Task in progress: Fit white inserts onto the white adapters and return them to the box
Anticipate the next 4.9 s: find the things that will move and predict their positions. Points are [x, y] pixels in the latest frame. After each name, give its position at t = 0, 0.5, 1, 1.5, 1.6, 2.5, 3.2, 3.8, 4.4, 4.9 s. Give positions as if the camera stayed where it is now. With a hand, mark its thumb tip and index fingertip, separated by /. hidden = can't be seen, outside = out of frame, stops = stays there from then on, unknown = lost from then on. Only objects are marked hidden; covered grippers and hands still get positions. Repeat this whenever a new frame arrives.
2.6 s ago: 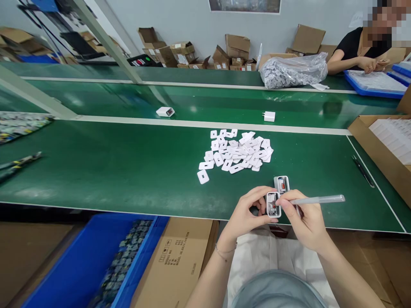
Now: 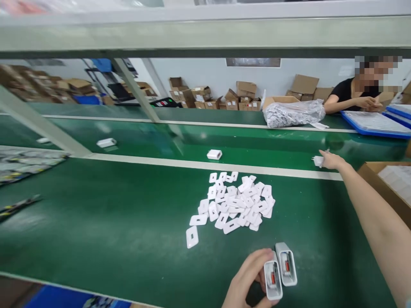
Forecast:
white adapter: [273, 280] [277, 274] [277, 273] [278, 273] [278, 272] [277, 282] [278, 276] [278, 276] [280, 274] [255, 283]
white adapter: [286, 264] [286, 264] [286, 264] [286, 264] [286, 264] [286, 264] [286, 264] [286, 264] [286, 264] [267, 272]
white adapter: [319, 161] [310, 231] [310, 256] stops
white adapter: [215, 155] [215, 155] [215, 155] [215, 155] [215, 155] [215, 155] [215, 155] [215, 155] [311, 236] [286, 304]
thin silver pen-like tool: hidden [315, 224] [329, 233] [310, 221] stops
white slotted insert: hidden hidden hidden hidden hidden [279, 298] [279, 278] [279, 276] [280, 274] [255, 283]
left hand: [276, 297]/[273, 259] [279, 289]/[278, 253] [280, 290]/[278, 251] [280, 292]/[278, 254] [279, 293]/[277, 255] [279, 293]/[282, 264] [284, 286]/[281, 250] [278, 281]/[275, 250] [297, 294]/[282, 240] [275, 295]/[260, 247]
right hand: [319, 165]/[319, 156] [311, 233]/[300, 215] [338, 228]/[323, 210] [306, 294]/[277, 274] [294, 293]/[265, 271] [283, 290]/[256, 288] [285, 285]/[266, 264] [287, 169]/[287, 155] [309, 236]/[296, 207] [292, 281]/[267, 252]

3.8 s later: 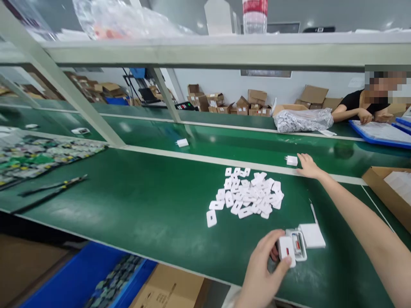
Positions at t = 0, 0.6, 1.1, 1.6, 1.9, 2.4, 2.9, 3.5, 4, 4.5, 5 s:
white adapter: [286, 252] [287, 249] [266, 250] [265, 252] [266, 250] [265, 250] [265, 250] [264, 249] [267, 246] [265, 252] [270, 251]
white adapter: [297, 245] [297, 245] [277, 246] [277, 248] [277, 246] [278, 249] [278, 250] [277, 250] [279, 249] stops
white adapter: [292, 161] [317, 209] [290, 243] [290, 239] stops
white slotted insert: [287, 252] [287, 249] [266, 250] [265, 252] [266, 250] [265, 250] [265, 250] [264, 249] [267, 246] [265, 252] [270, 251]
white slotted insert: hidden hidden hidden hidden [278, 191] [279, 248] [278, 249] [277, 249] [279, 249] [282, 249] hidden
left hand: [286, 255]/[283, 232] [303, 267]/[291, 222] [283, 266]/[272, 225] [276, 275]/[264, 228] [275, 275]/[264, 229] [283, 266]/[269, 226] [278, 255]/[268, 226] [278, 253]/[270, 228] [280, 254]/[274, 227] [270, 248]/[274, 231] [267, 241]/[277, 238]
right hand: [295, 168]/[296, 155] [316, 219]/[304, 195] [299, 256]/[279, 228] [273, 202]/[265, 195] [278, 198]/[272, 198] [280, 250]/[269, 249] [282, 253]/[268, 239] [277, 265]/[267, 238] [276, 258]/[263, 245] [278, 264]/[275, 237] [279, 262]/[274, 237]

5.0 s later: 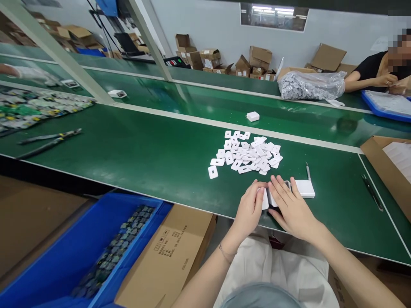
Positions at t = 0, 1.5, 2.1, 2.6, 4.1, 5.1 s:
white adapter: [305, 188] [305, 188] [305, 188] [305, 188] [295, 188] hidden
white adapter: [253, 116] [274, 122] [307, 185] hidden [307, 193] hidden
right hand: [272, 207]/[269, 185] [274, 125]/[271, 118] [308, 190]/[289, 172] [311, 191]/[293, 185] [287, 193]/[282, 182] [284, 191]/[277, 182]

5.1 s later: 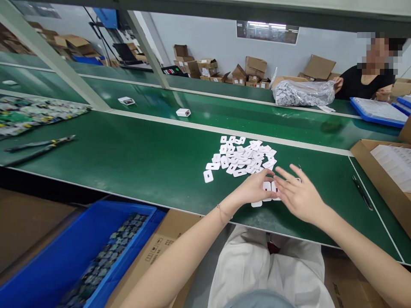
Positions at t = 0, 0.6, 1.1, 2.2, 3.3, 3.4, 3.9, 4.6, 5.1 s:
white adapter: hidden [287, 191] [287, 191] [287, 191] [340, 229] [345, 235] [334, 242] outside outside
white slotted insert: hidden hidden [276, 160] [288, 190] hidden hidden hidden hidden hidden
left hand: [278, 197]/[277, 178] [278, 198]/[277, 180] [284, 202]/[280, 180] [284, 196]/[288, 175] [342, 256]/[323, 206] [347, 267]/[328, 210] [342, 278]/[327, 223] unknown
right hand: [277, 193]/[270, 185] [275, 163]/[266, 159] [277, 164]/[274, 159] [289, 186]/[283, 184] [370, 259]/[345, 221] [379, 268]/[348, 228] [360, 269]/[338, 264] outside outside

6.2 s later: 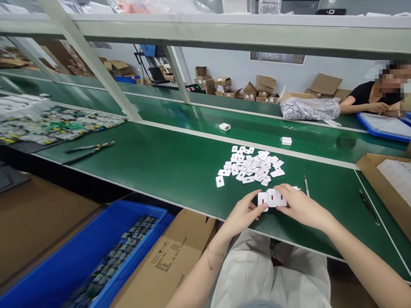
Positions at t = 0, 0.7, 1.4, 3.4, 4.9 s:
white adapter: [263, 201] [261, 209] [260, 206] [239, 196] [364, 281]
white adapter: [272, 198] [271, 210] [271, 203] [270, 208] [270, 208]
white adapter: [281, 198] [281, 211] [280, 202] [281, 206] [281, 206]
white adapter: [225, 127] [225, 127] [225, 127] [275, 138] [293, 156]
left hand: [266, 203]/[261, 192] [264, 219]/[267, 203] [261, 217]/[270, 199] [238, 196]/[236, 186] outside/[343, 239]
right hand: [279, 206]/[271, 192] [282, 222]/[276, 205] [263, 216]/[256, 219] [273, 144]/[271, 135] outside/[359, 288]

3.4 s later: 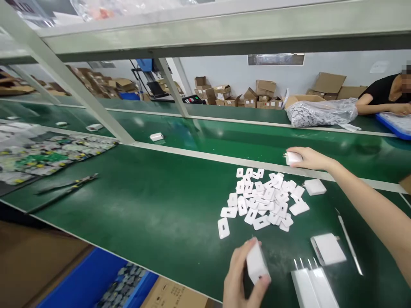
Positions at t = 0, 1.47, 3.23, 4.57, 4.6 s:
white adapter: [258, 263] hidden outside hidden hidden
white adapter: [293, 158] [320, 182] stops

